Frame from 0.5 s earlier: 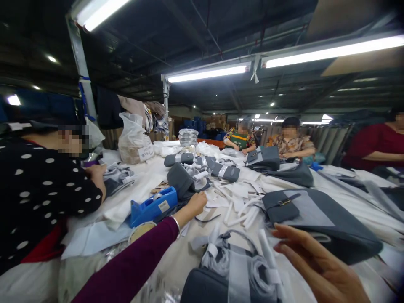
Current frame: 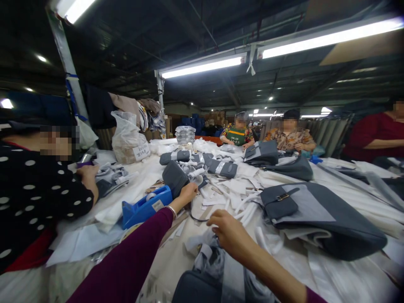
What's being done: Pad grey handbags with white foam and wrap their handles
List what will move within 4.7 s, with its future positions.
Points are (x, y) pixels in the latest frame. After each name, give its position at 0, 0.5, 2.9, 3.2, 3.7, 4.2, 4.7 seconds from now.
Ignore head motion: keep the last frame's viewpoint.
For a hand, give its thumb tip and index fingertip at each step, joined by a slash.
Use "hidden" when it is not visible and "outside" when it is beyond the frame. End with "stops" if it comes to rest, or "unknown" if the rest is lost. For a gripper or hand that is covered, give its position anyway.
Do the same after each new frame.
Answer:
grey handbag with wrapped handles: (218, 288) (218, 288) outside outside outside outside outside
small brown cardboard piece: hidden (191, 195) hidden hidden hidden (245, 222) (241, 224)
left hand: (200, 193)/(197, 193) (188, 174)/(187, 174) (241, 253)/(250, 254) (237, 246)/(241, 237) (242, 247)/(242, 235) (244, 241)/(239, 231) (234, 245)/(228, 229)
right hand: (214, 231)/(206, 230) (189, 210)/(191, 207) (256, 233)/(261, 236) (244, 235)/(241, 236) (245, 223)/(244, 226) (247, 223)/(239, 215) (242, 219)/(242, 219)

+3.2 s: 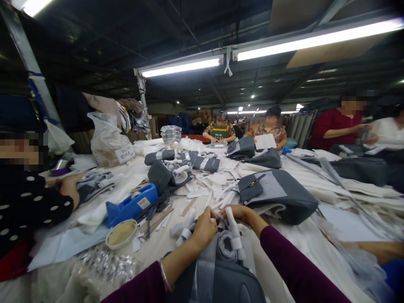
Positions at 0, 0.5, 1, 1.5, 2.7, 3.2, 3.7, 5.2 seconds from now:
grey handbag with wrapped handles: (215, 279) (215, 279) (216, 281) (216, 287) (211, 296) (211, 295) (211, 299) outside
left hand: (213, 227)/(216, 219) (217, 227)/(217, 218) (217, 221)/(213, 213) (208, 224)/(203, 213) (214, 210)/(219, 211) (221, 218)/(224, 218) (228, 222)/(227, 227) (275, 281)/(266, 281)
right hand: (219, 218)/(218, 219) (219, 207)/(220, 210) (220, 206)/(214, 201) (217, 204)/(217, 205) (220, 224)/(217, 222) (228, 199)/(225, 202) (241, 202)/(236, 205) outside/(278, 295)

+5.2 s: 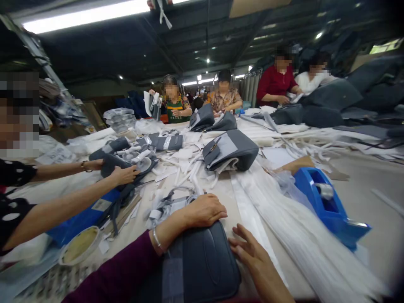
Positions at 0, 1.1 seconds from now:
grey handbag with wrapped handles: (189, 257) (194, 242)
right hand: (235, 240)/(234, 224) (224, 240)/(222, 223)

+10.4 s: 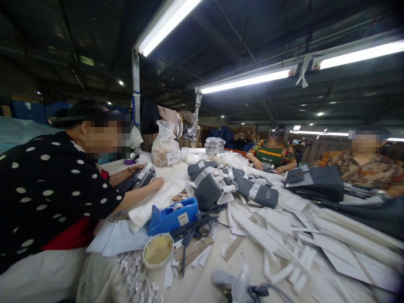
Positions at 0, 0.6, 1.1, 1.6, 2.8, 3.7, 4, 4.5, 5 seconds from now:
grey handbag with wrapped handles: (240, 296) (240, 296) outside outside outside outside outside outside outside

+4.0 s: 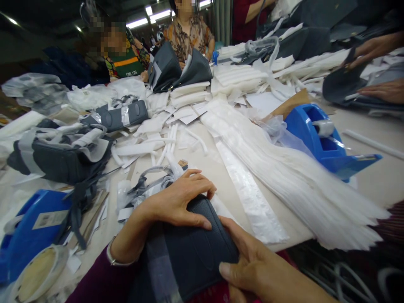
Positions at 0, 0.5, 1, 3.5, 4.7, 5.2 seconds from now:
grey handbag with wrapped handles: (183, 248) (182, 251) (182, 252) outside (91, 284) (112, 234)
white foam padding strip: (222, 210) (226, 215) (235, 228) hidden hidden hidden
left hand: (212, 232)/(212, 203) (211, 233)/(213, 210) (207, 233)/(210, 209) outside/(71, 224) (121, 280)/(125, 245) (70, 229)/(89, 214)
right hand: (215, 270)/(207, 226) (231, 278)/(201, 232) (255, 236)/(233, 238) (47, 260)/(48, 255) (94, 270)/(118, 261) (97, 266)/(118, 249)

